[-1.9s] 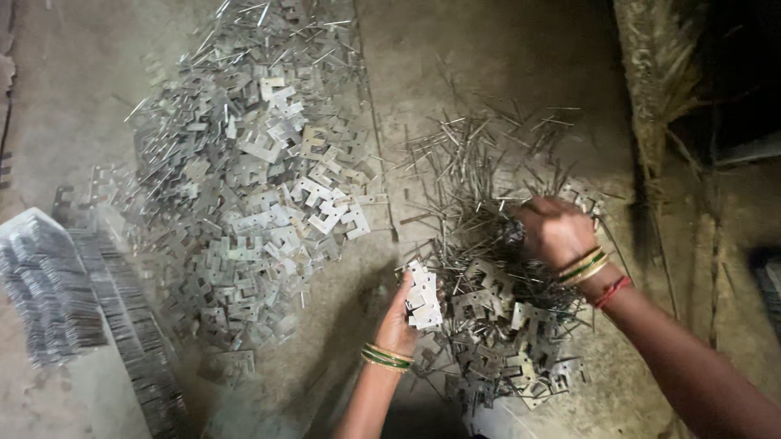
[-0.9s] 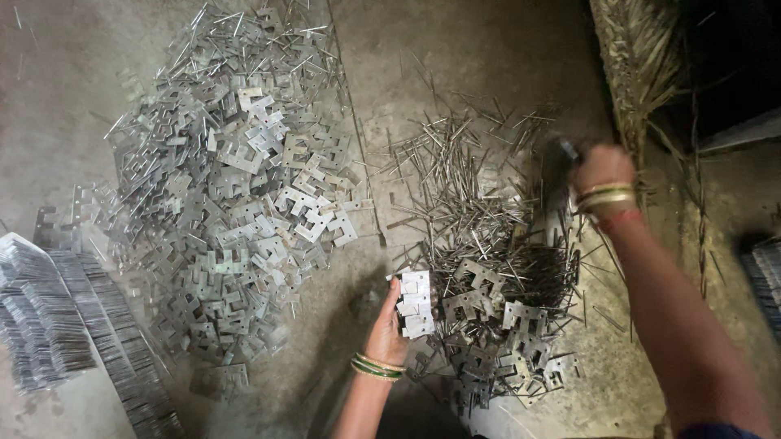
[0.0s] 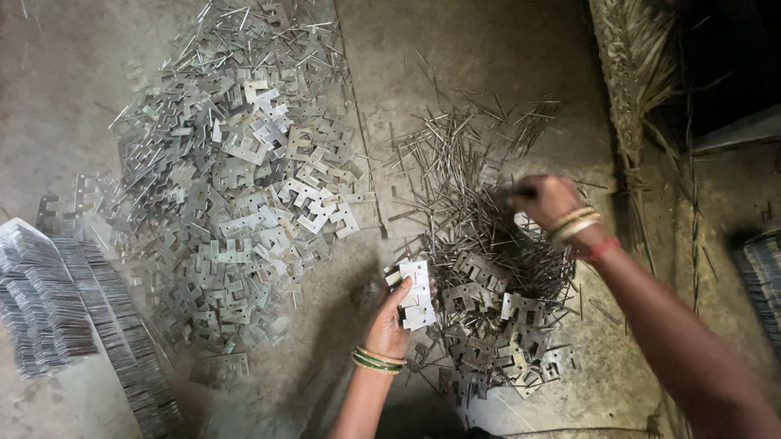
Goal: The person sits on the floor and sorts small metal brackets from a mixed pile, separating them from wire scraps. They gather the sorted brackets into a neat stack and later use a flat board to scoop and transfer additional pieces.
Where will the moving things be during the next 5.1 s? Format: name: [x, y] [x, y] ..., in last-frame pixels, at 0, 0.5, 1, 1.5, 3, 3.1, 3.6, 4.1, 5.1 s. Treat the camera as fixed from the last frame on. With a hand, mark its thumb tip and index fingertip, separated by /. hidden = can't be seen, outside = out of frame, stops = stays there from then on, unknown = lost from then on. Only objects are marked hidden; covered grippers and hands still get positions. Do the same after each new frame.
stack of E-shaped metal brackets: [415, 294] [407, 298] [409, 299] [400, 305] [369, 307] [371, 304] [370, 307] [370, 303] [365, 286]
heap of wire and metal scraps: [491, 268] [491, 268] [490, 268] [490, 268] [489, 274] [490, 287] stops
small metal bracket: [510, 193] [516, 166] [563, 180] hidden hidden hidden hidden hidden [548, 139]
left hand: [407, 285]/[416, 275] [398, 287]/[403, 272] [398, 290]/[407, 277] [391, 296]/[400, 285] [359, 302]/[368, 289] [361, 296]/[368, 283] [359, 300]/[363, 283] [359, 301]/[367, 287] [353, 281]/[362, 268]
right hand: [511, 205]/[510, 195] [517, 182]/[517, 166] [563, 180]/[565, 167] [569, 156]/[589, 164] [480, 168]/[450, 166] [493, 207]/[455, 206] [549, 129]/[552, 118] [511, 91]/[524, 86] [539, 152]/[529, 139]

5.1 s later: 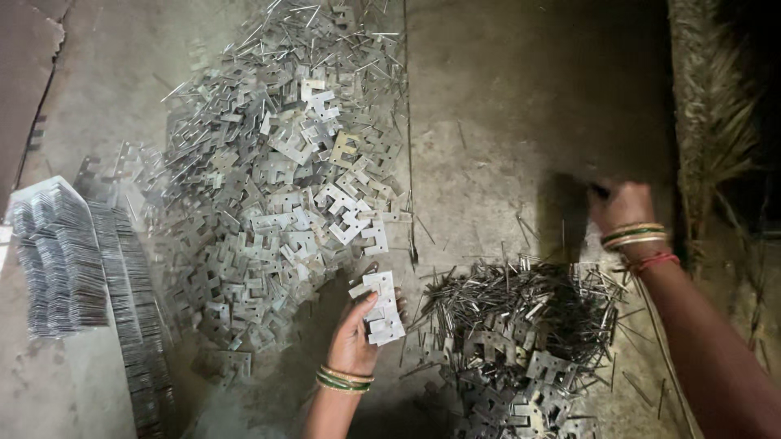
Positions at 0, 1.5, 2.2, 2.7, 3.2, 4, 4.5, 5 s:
stack of E-shaped metal brackets: [382, 307] [339, 263] [338, 295] [319, 327] [325, 318] [311, 304] [365, 275] [358, 302]
small metal bracket: [598, 190] [425, 236] [341, 339] [341, 318] [324, 293] hidden hidden hidden
left hand: [371, 299]/[382, 287] [272, 228]/[347, 222] [277, 275]/[309, 230] [252, 299]/[318, 264] [270, 292]/[311, 250] [256, 257]/[328, 239] [345, 237]/[336, 229] [310, 273]/[337, 254]
right hand: [586, 201]/[577, 186] [441, 243]/[442, 225] [362, 346]/[330, 354] [359, 314]/[342, 312] [351, 333]/[320, 327] [331, 311]/[304, 307] [365, 271]/[357, 241] [378, 305]/[362, 270]

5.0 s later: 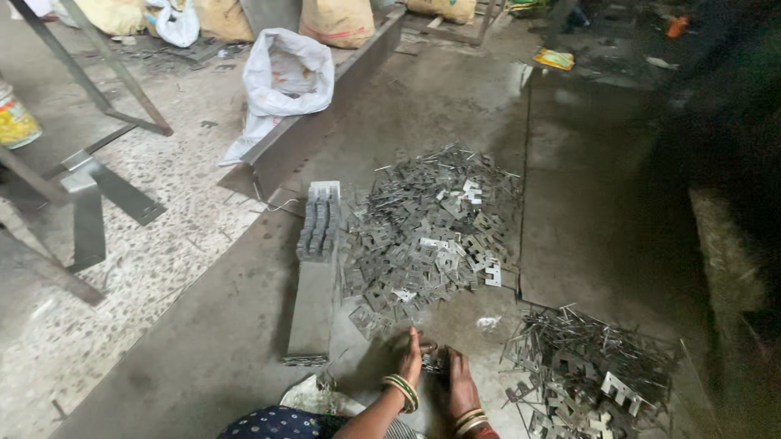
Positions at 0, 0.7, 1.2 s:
stack of E-shaped metal brackets: [432, 362] [440, 357] [449, 358]
left hand: [413, 316]/[423, 319] [435, 326]/[433, 330] [445, 364]/[449, 344]
right hand: [444, 376]/[442, 337] [450, 363]/[457, 320] [448, 367]/[454, 330]

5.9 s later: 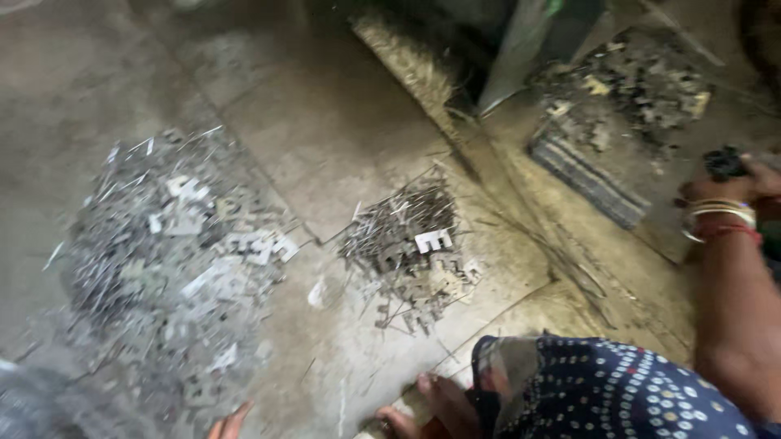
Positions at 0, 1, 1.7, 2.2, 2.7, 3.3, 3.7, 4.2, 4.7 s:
stack of E-shaped metal brackets: [725, 165] [759, 177] [760, 166] hidden hidden hidden hidden hidden hidden
flat metal scoop sheet: hidden hidden hidden hidden hidden [313, 346] [304, 337] [348, 303] [349, 295]
left hand: outside/[264, 401] [276, 426]/[253, 382] [287, 426]/[263, 392] [315, 395]/[296, 365] [373, 262]/[351, 243] [290, 367]/[288, 361] [283, 352]/[277, 348] [328, 313]/[319, 308] [341, 312]/[319, 301]
right hand: [688, 176]/[717, 162] [673, 170]/[702, 167] [701, 147]/[719, 162] [489, 294]/[491, 267] unknown

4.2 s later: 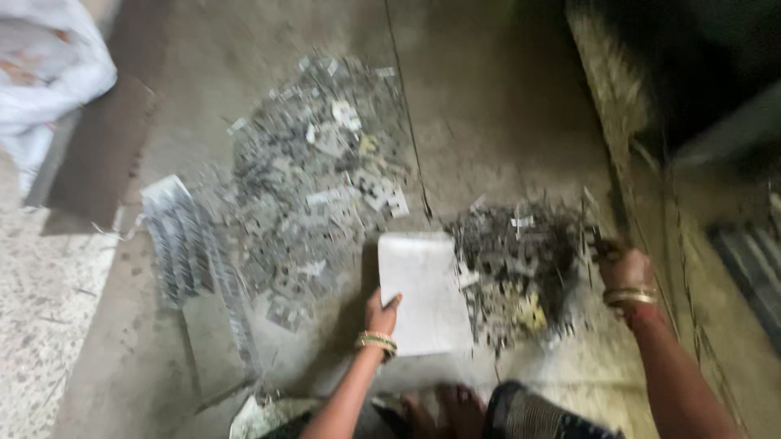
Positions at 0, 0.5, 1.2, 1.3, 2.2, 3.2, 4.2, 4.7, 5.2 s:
flat metal scoop sheet: [423, 293] [428, 286] [425, 291] [422, 292] [421, 290] [414, 289] [420, 225] [444, 192] [464, 162]
heap of wire and metal scraps: [515, 271] [517, 267] [505, 278] [498, 278] [494, 275] [460, 271] [418, 212] [427, 186] [451, 157]
left hand: [401, 292]/[396, 283] [414, 298]/[399, 276] [409, 304]/[397, 283] [405, 304]/[393, 284] [419, 303]/[403, 288] [409, 303]/[401, 288] [409, 256]/[392, 239] [432, 228]/[413, 204] [234, 234]/[218, 234]
right hand: [593, 253]/[603, 246] [568, 234]/[574, 227] [531, 278]/[530, 265] [526, 283]/[527, 269] [506, 270]/[500, 258] [446, 295]/[449, 287] [498, 282]/[492, 264] [460, 233]/[462, 225] [453, 176]/[457, 172]

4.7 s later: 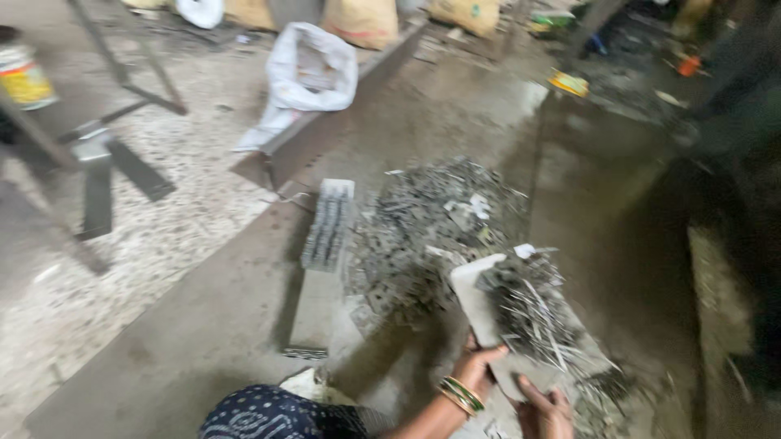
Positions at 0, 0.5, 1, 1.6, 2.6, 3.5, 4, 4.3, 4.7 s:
flat metal scoop sheet: [527, 323] [551, 309] [496, 212] [376, 88] [517, 317] [415, 349] [412, 355] [420, 363] [439, 368]
heap of wire and metal scraps: [535, 307] [562, 298] [497, 192] hidden hidden hidden hidden hidden hidden
small heap of wire and bracket scraps: [610, 402] [610, 402] [610, 402] [610, 402] [610, 402] outside outside [556, 435] [550, 438]
left hand: [507, 348]/[496, 318] [349, 258]/[336, 251] [260, 369]/[239, 311] [252, 376]/[243, 337] [494, 333]/[475, 336] [406, 335]/[403, 326] [399, 347]/[392, 335] [410, 363]/[399, 337] [430, 365]/[420, 336]
right hand: [522, 369]/[526, 364] [536, 316]/[539, 315] [511, 241]/[515, 238] [383, 101]/[388, 98] [506, 365]/[517, 352] outside [523, 393]/[539, 402] [537, 412]/[545, 405] [573, 364]/[570, 359]

